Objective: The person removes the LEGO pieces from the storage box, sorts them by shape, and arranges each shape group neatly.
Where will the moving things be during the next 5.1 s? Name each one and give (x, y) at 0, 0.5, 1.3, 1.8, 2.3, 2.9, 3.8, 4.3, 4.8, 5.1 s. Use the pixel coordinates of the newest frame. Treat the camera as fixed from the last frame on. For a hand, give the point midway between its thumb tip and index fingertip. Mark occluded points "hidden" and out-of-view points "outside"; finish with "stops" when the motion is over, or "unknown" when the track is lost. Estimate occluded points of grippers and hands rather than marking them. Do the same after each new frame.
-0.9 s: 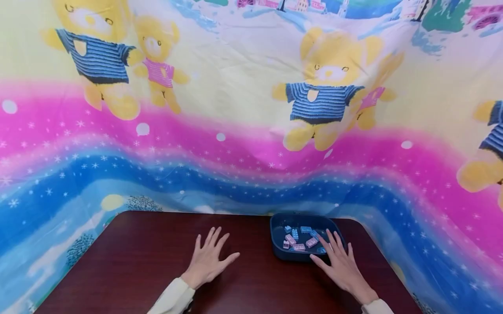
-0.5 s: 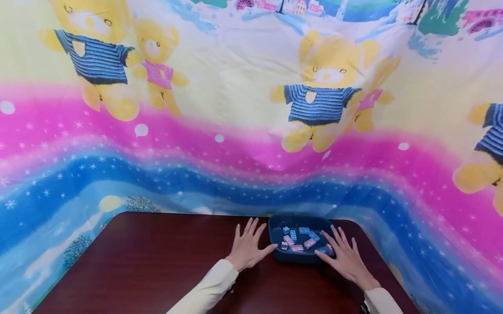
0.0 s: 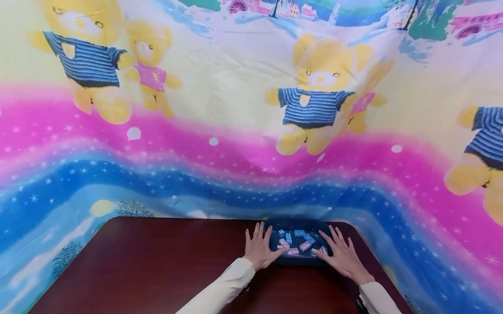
dark teal storage box: (298, 242) (297, 241) (288, 244) (255, 251) (200, 271) (164, 285) (166, 279) stops
blue LEGO brick: (288, 237) (288, 238) (279, 239) (247, 247) (196, 266) (163, 277) stops
blue LEGO brick: (310, 238) (309, 238) (300, 241) (270, 248) (221, 266) (191, 276) stops
pink LEGO brick: (305, 246) (304, 246) (296, 248) (263, 257) (212, 276) (180, 288) stops
blue LEGO brick: (299, 233) (299, 233) (291, 235) (260, 242) (212, 258) (182, 268) (181, 264) (182, 269) stops
left hand: (281, 239) (283, 241) (273, 243) (236, 252) (176, 272) unknown

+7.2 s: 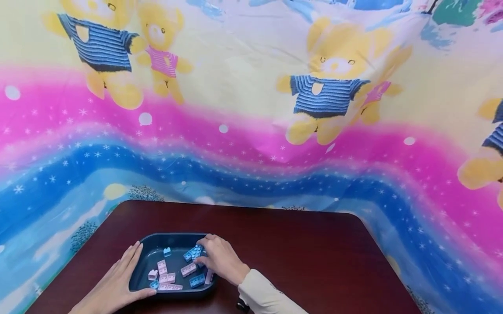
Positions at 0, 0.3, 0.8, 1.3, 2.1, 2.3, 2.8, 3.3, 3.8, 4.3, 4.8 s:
blue LEGO brick: (198, 250) (210, 247) (234, 238) (239, 253) (240, 260) stops
right hand: (198, 253) (210, 248) (234, 240) (239, 256) (240, 264) (238, 262) (233, 248) (213, 238) (202, 247) (198, 260) (196, 263)

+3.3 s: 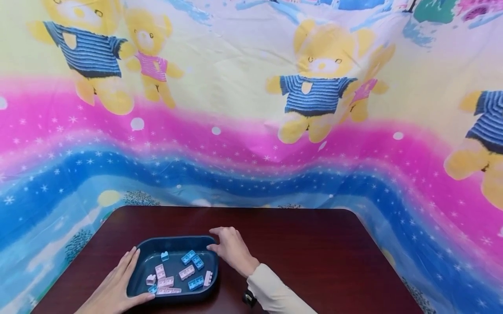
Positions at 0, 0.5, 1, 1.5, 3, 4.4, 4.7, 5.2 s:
blue LEGO brick: (198, 262) (198, 262) (196, 260) (195, 261) (194, 265) (199, 264) (204, 261) (209, 258)
right hand: (210, 240) (199, 249) (195, 262) (193, 265) (187, 272) (195, 268) (198, 264) (204, 260)

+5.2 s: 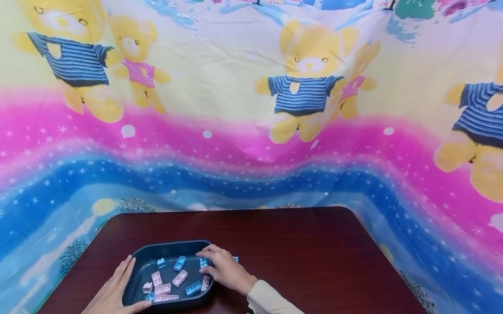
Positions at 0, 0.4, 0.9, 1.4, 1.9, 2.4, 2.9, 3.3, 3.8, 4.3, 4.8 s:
blue LEGO brick: (204, 262) (214, 257) (236, 254) (245, 260) stops
right hand: (199, 264) (211, 257) (233, 255) (242, 261) (241, 264) (241, 262) (230, 248) (213, 245) (196, 250) (195, 254) (193, 256)

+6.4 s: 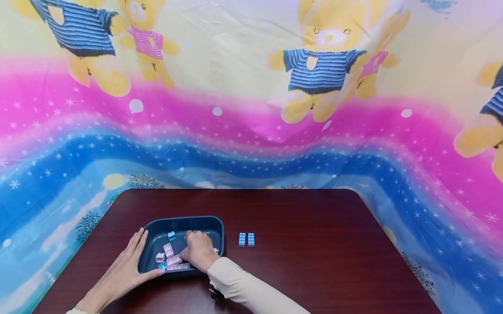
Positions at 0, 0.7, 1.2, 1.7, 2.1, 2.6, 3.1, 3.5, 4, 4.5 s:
pink LEGO brick: (185, 252) (185, 249) (191, 245) (198, 244) (206, 240) (220, 235) (239, 234) (252, 238) (261, 239) (261, 241)
right hand: (186, 249) (186, 247) (190, 246) (196, 249) (203, 241) (219, 235) (238, 234) (253, 236) (262, 239) (261, 241)

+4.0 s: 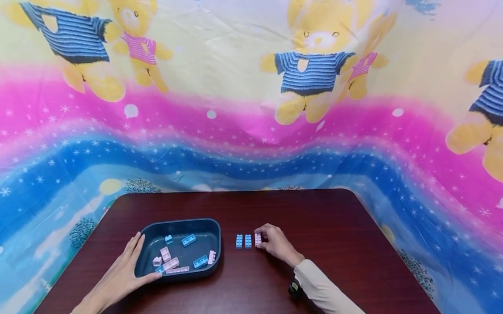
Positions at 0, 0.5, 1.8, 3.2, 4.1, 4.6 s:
right hand: (258, 240) (258, 243) (211, 234) (187, 240) stops

